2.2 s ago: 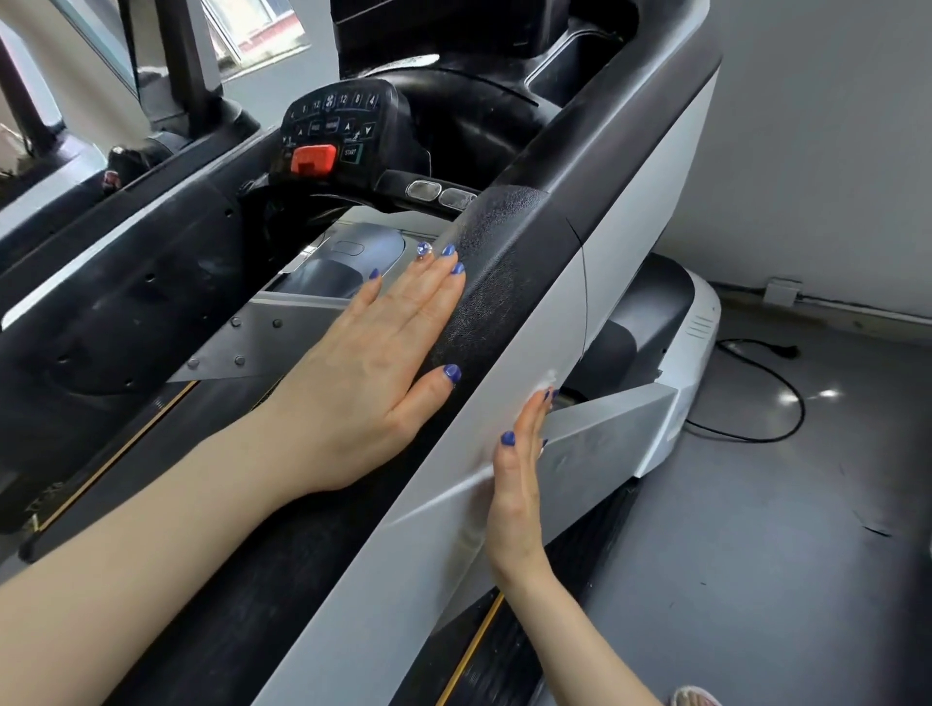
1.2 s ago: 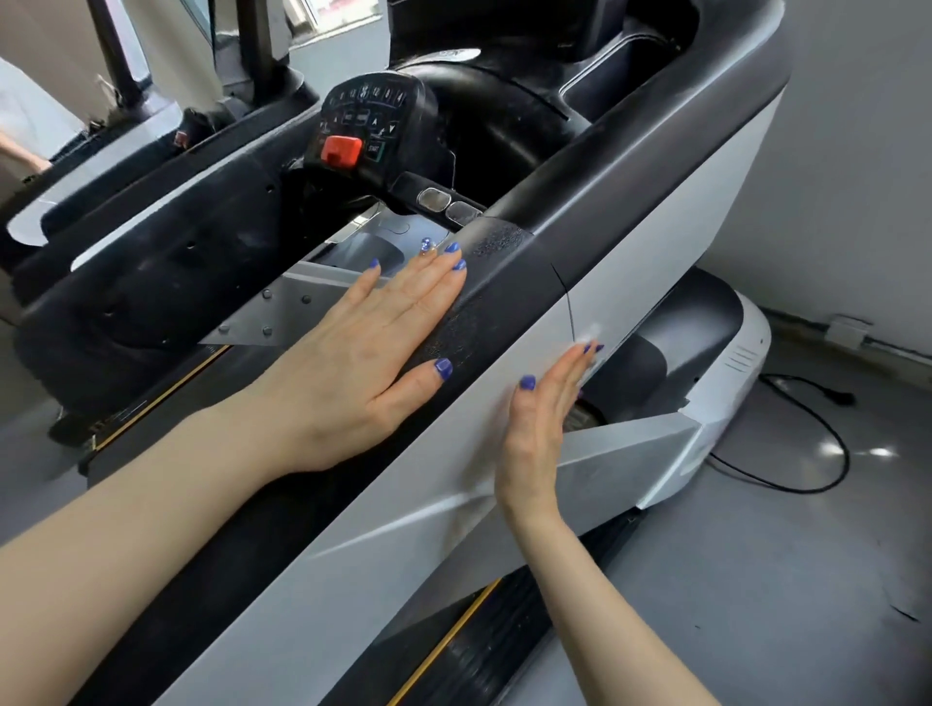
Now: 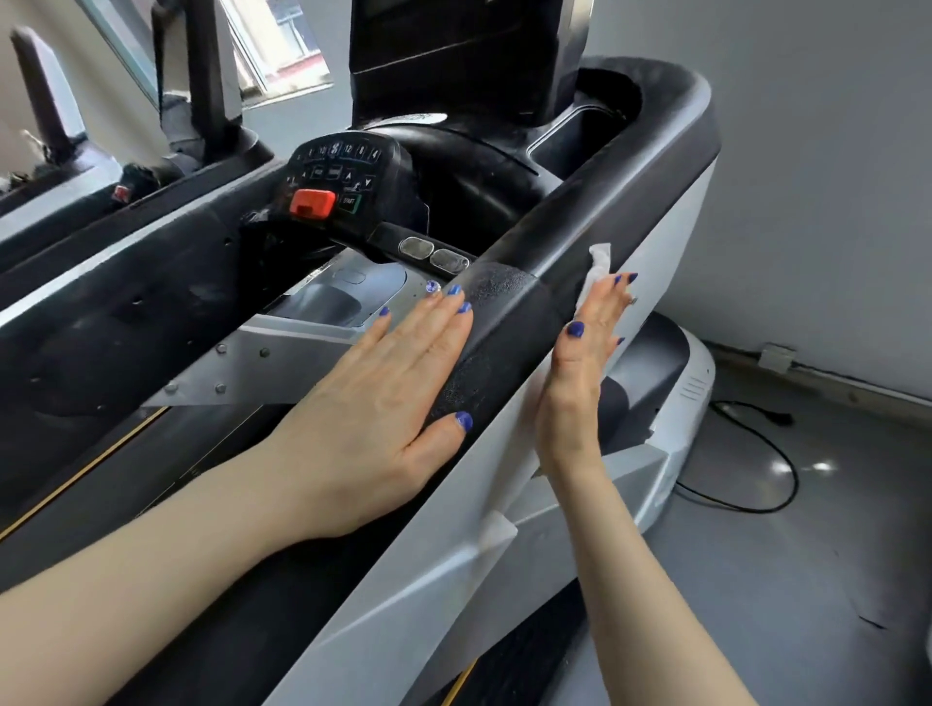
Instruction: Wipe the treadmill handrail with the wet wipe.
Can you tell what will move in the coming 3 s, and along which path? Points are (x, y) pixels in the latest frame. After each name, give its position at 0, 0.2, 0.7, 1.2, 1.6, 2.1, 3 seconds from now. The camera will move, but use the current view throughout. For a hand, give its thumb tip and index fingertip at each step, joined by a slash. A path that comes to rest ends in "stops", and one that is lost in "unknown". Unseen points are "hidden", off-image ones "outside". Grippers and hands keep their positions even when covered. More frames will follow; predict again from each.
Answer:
white wet wipe: (596, 271) (582, 345) (603, 317) (662, 314) (667, 282) (637, 266) (596, 371)
left hand: (462, 412)/(470, 303) (471, 416)/(475, 302) (556, 335)/(575, 269) (616, 308)/(652, 261) (642, 256)/(625, 265) (610, 226)/(617, 228) (569, 278)/(574, 253)
right hand: (578, 318)/(616, 279) (533, 392)/(579, 346) (577, 385)/(604, 323) (678, 354)/(718, 253) (677, 306)/(755, 174) (648, 279)/(660, 236) (607, 394)/(610, 368)

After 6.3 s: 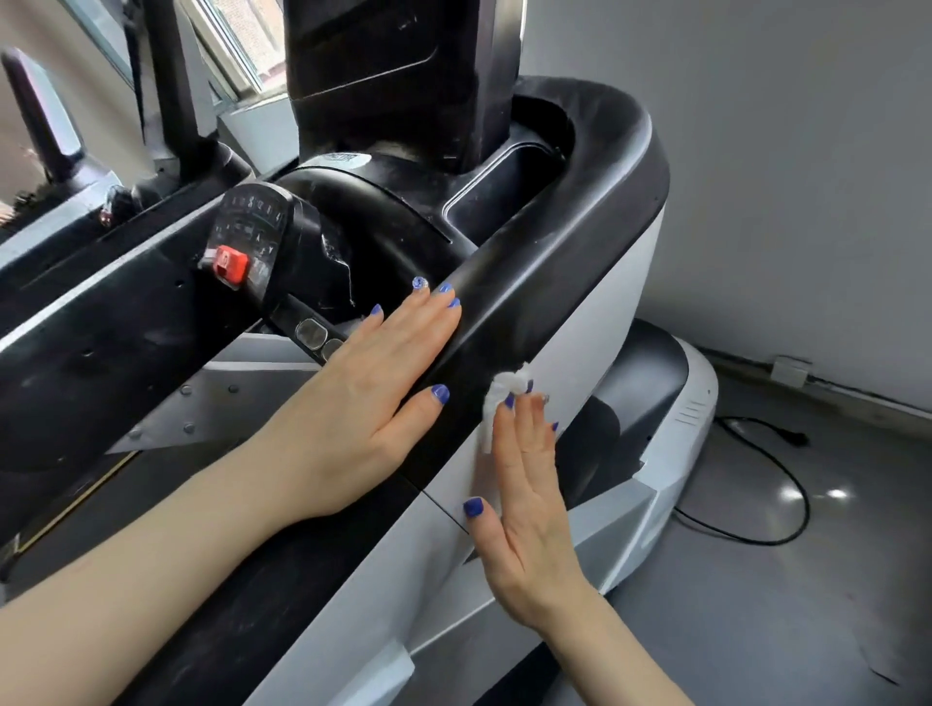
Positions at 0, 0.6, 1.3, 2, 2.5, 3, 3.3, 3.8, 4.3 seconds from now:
white wet wipe: (504, 397) (524, 246) (471, 237) (503, 309) (538, 327) (556, 404) (593, 305) (552, 424) (624, 232)
left hand: (437, 386)/(458, 299) (435, 387)/(452, 294) (391, 383)/(422, 296) (409, 369)/(437, 284) (431, 362)/(450, 283) (436, 366)/(474, 297) (437, 362)/(477, 293) (481, 367)/(495, 279) (503, 341)/(517, 263)
right hand: (472, 471)/(502, 386) (537, 294)/(535, 238) (483, 254)/(474, 245) (465, 382)/(514, 307) (495, 390)/(548, 326) (521, 441)/(569, 400) (551, 336)/(601, 300) (514, 461)/(560, 421) (593, 274)/(621, 235)

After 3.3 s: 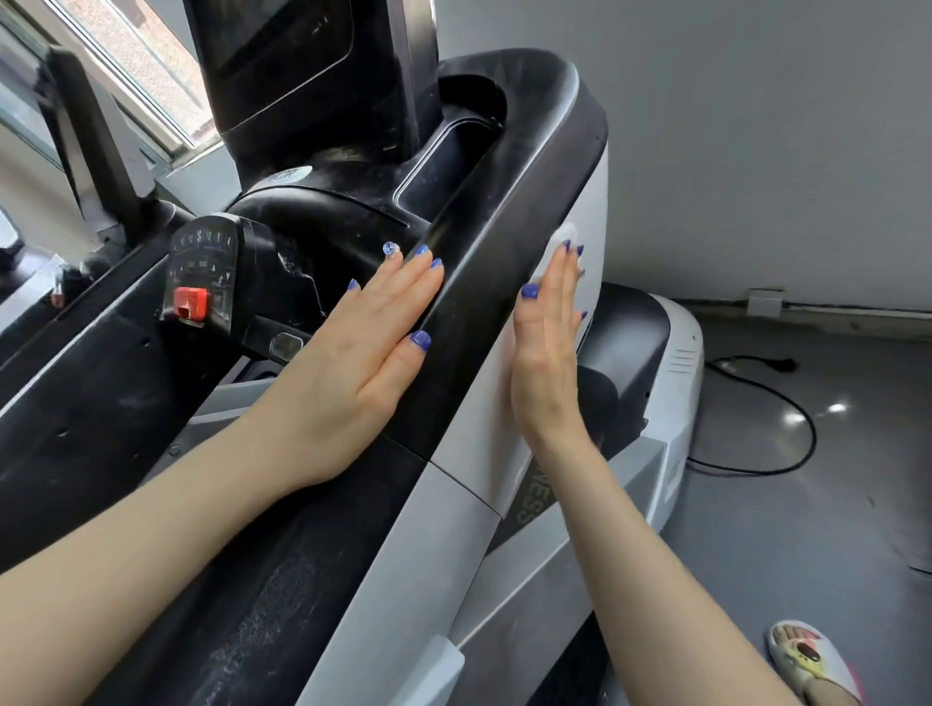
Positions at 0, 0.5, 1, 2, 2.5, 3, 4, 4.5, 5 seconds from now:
white wet wipe: (559, 247) (546, 379) (574, 172) (531, 162) (566, 166) (613, 164) (579, 280) (583, 328) (587, 274)
left hand: (415, 328)/(440, 252) (460, 320)/(456, 237) (477, 295)/(475, 219) (494, 255)/(484, 186) (508, 247)/(497, 184) (512, 250)/(502, 180) (511, 255)/(502, 176) (514, 264)/(502, 185) (551, 194)/(527, 135)
right hand: (525, 285)/(567, 243) (517, 423)/(554, 376) (552, 216)/(571, 178) (534, 209)/(528, 163) (544, 209)/(565, 163) (583, 207)/(618, 172) (548, 319)/(584, 282) (562, 362)/(582, 327) (569, 324)/(590, 263)

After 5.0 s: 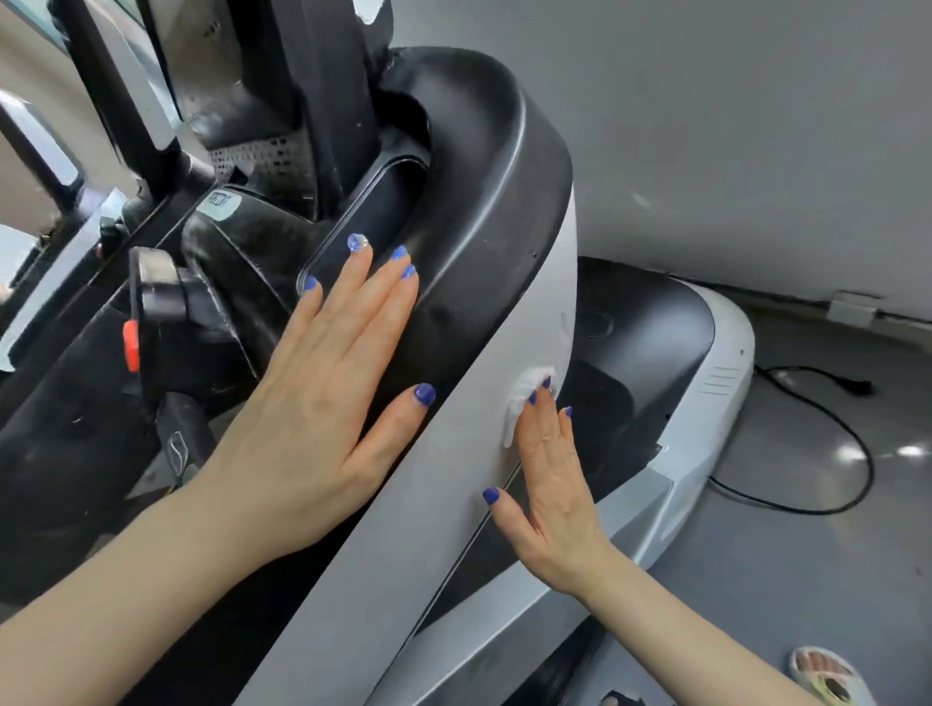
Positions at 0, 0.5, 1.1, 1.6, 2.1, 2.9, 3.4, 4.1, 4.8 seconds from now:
white wet wipe: (526, 399) (488, 314) (494, 202) (504, 185) (516, 230) (495, 384) (566, 300) (536, 397) (580, 286)
left hand: (417, 380)/(407, 270) (403, 399)/(414, 270) (404, 399)/(398, 273) (419, 395)/(400, 272) (424, 396)/(406, 268) (423, 397)/(412, 266) (424, 398)/(412, 268) (427, 402)/(414, 266) (492, 297)/(477, 179)
right hand: (490, 466)/(531, 386) (455, 397)/(501, 305) (499, 266)/(506, 185) (512, 251)/(506, 170) (495, 320)/(513, 222) (444, 478)/(488, 377) (507, 364)/(561, 298) (493, 470)/(533, 392) (557, 324)/(584, 271)

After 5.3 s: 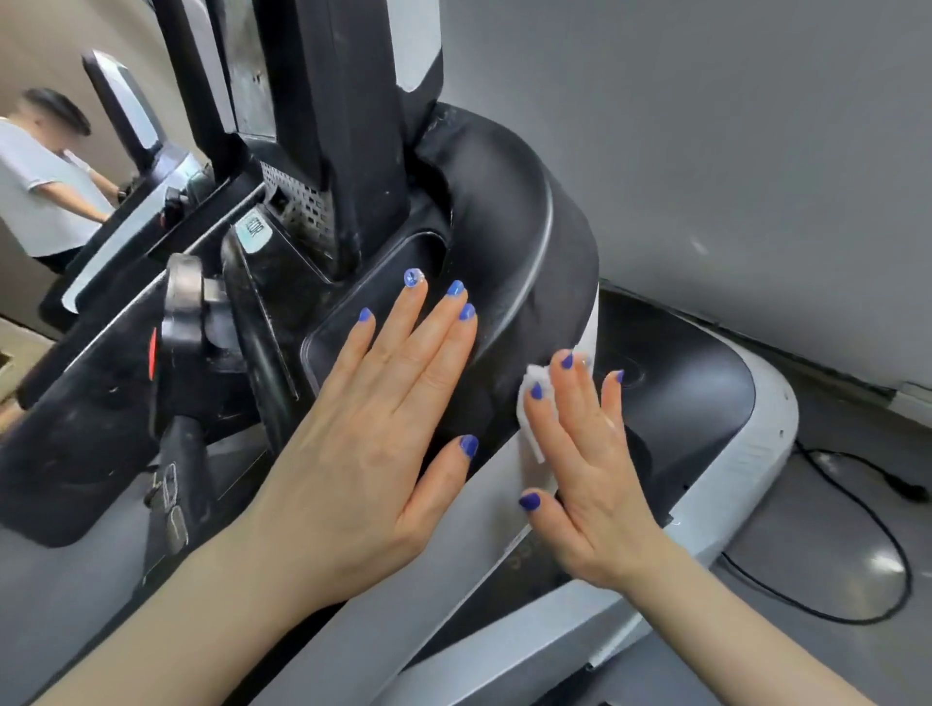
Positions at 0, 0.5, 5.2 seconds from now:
white wet wipe: (534, 400) (505, 380) hidden
left hand: (463, 430)/(463, 308) (414, 462)/(391, 349) (548, 295)/(498, 218)
right hand: (521, 469)/(533, 367) (521, 446)/(479, 358) unknown

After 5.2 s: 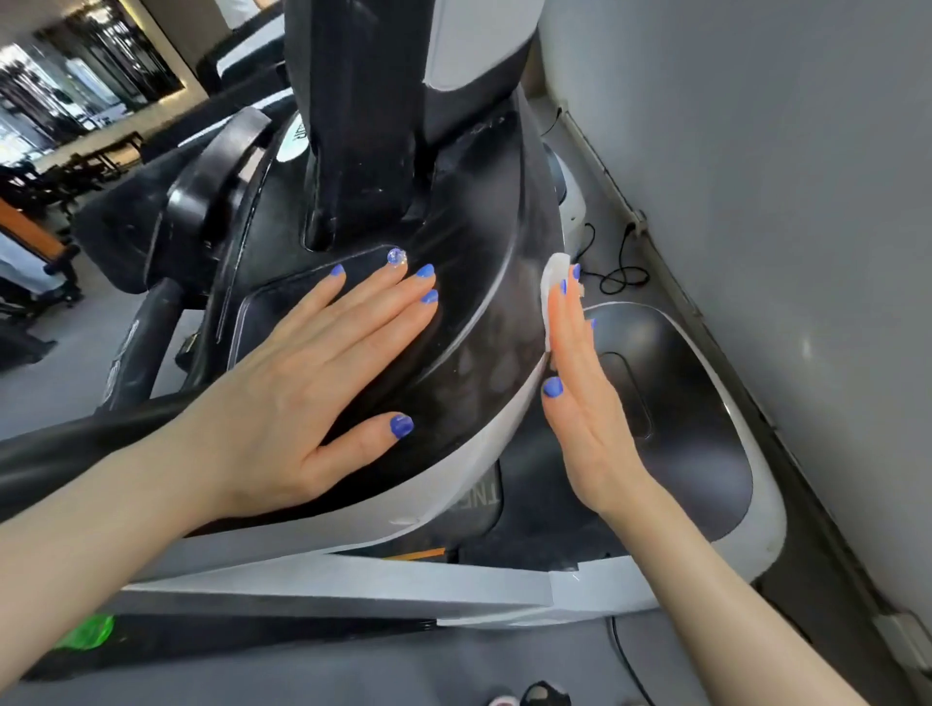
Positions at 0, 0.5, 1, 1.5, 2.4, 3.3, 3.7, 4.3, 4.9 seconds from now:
white wet wipe: hidden hidden (587, 256) outside outside outside outside hidden outside

